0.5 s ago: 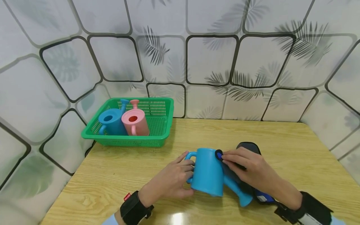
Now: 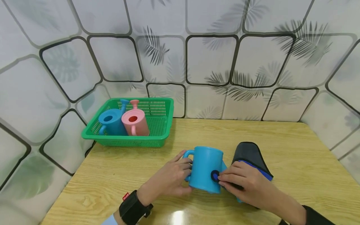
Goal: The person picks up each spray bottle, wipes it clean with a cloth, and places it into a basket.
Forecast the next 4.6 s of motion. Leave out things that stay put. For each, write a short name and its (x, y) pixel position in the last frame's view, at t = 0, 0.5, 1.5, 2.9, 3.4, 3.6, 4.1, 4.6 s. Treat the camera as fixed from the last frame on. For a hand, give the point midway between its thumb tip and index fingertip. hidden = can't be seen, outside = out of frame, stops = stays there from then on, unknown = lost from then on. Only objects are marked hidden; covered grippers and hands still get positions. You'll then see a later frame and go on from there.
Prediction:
light blue plastic watering can: (206, 169) (205, 168) (207, 174) (196, 167) (198, 167) (199, 169) (199, 167) (156, 110)
dark gray and blue cloth: (250, 162) (250, 166) (246, 178) (248, 164) (250, 166) (250, 167) (247, 171) (249, 179)
left hand: (191, 181) (190, 181) (190, 186) (180, 178) (181, 179) (182, 181) (184, 177) (158, 128)
right hand: (219, 183) (218, 201) (232, 168) (234, 191) (231, 196) (229, 196) (237, 177) (255, 189)

